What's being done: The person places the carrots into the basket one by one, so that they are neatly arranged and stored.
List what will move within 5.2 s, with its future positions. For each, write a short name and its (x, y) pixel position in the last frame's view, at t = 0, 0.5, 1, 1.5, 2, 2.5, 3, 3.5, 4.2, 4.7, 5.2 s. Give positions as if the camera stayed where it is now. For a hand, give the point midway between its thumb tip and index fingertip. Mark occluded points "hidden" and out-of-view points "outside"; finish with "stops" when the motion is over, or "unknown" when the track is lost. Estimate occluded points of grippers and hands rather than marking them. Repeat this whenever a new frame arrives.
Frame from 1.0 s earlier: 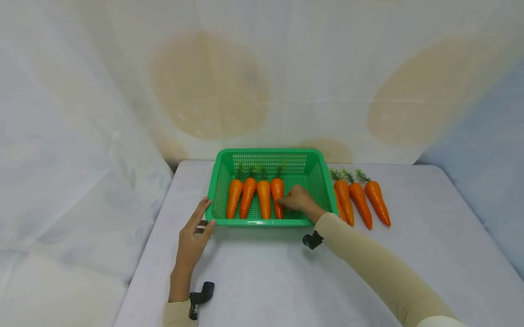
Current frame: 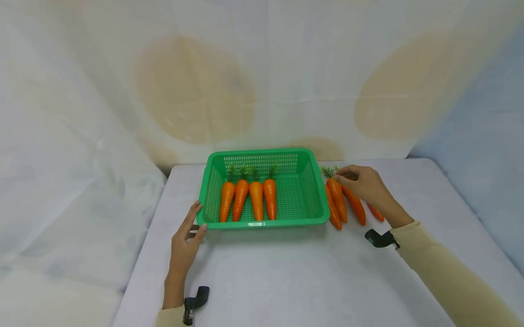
orange carrot: (373, 207) (373, 207) (371, 197) (372, 196) (374, 190) (364, 185) (345, 184) (326, 185) (299, 186) (286, 191) (285, 195)
right hand: (336, 177) (367, 181) (373, 193) (374, 195) (376, 187) (365, 181) (346, 179) (327, 180) (301, 181) (289, 192) (289, 198)

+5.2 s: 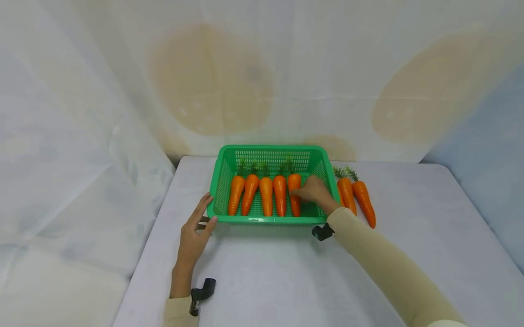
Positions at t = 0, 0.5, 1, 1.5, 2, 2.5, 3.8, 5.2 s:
orange carrot: (364, 202) (364, 202) (364, 202) (364, 202) (364, 202) (365, 202) (373, 191) (316, 180)
right hand: (298, 196) (297, 196) (306, 183) (351, 177) (371, 190) (370, 197) (375, 188) (318, 179)

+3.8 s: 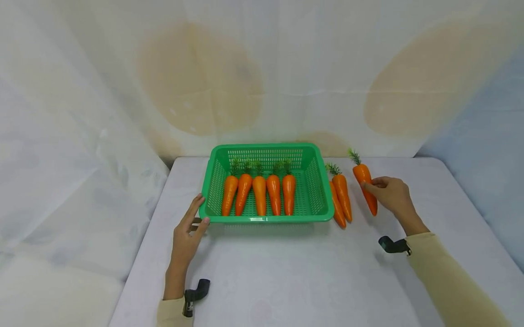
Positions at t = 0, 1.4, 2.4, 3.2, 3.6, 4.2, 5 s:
orange carrot: (366, 187) (311, 178) (297, 189) (303, 192) stops
right hand: (368, 184) (312, 176) (300, 189) (314, 176) (337, 174) (350, 184) (346, 194)

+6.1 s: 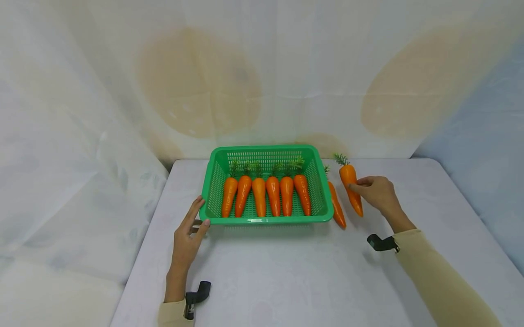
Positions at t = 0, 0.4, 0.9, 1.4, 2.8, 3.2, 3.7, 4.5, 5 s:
orange carrot: (352, 188) (352, 186) (349, 183) (339, 180) (300, 182) (290, 182) (285, 187) (280, 191) (280, 191)
right hand: (353, 185) (354, 183) (351, 179) (341, 176) (300, 177) (291, 179) (287, 184) (288, 184) (312, 177)

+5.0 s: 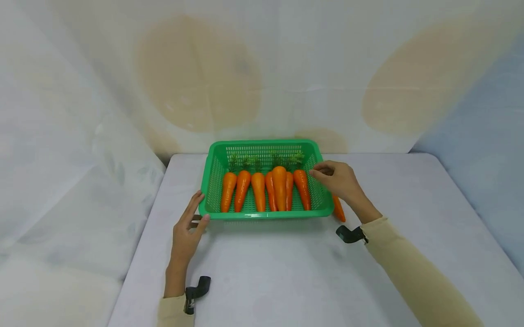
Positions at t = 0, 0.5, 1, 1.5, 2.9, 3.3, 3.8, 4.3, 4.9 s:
orange carrot: (337, 205) (337, 205) (337, 205) (337, 199) (349, 181) (345, 177) (334, 172) (317, 173) (303, 177)
right hand: (312, 172) (335, 177) (337, 186) (334, 191) (346, 174) (342, 168) (330, 163) (313, 166) (301, 171)

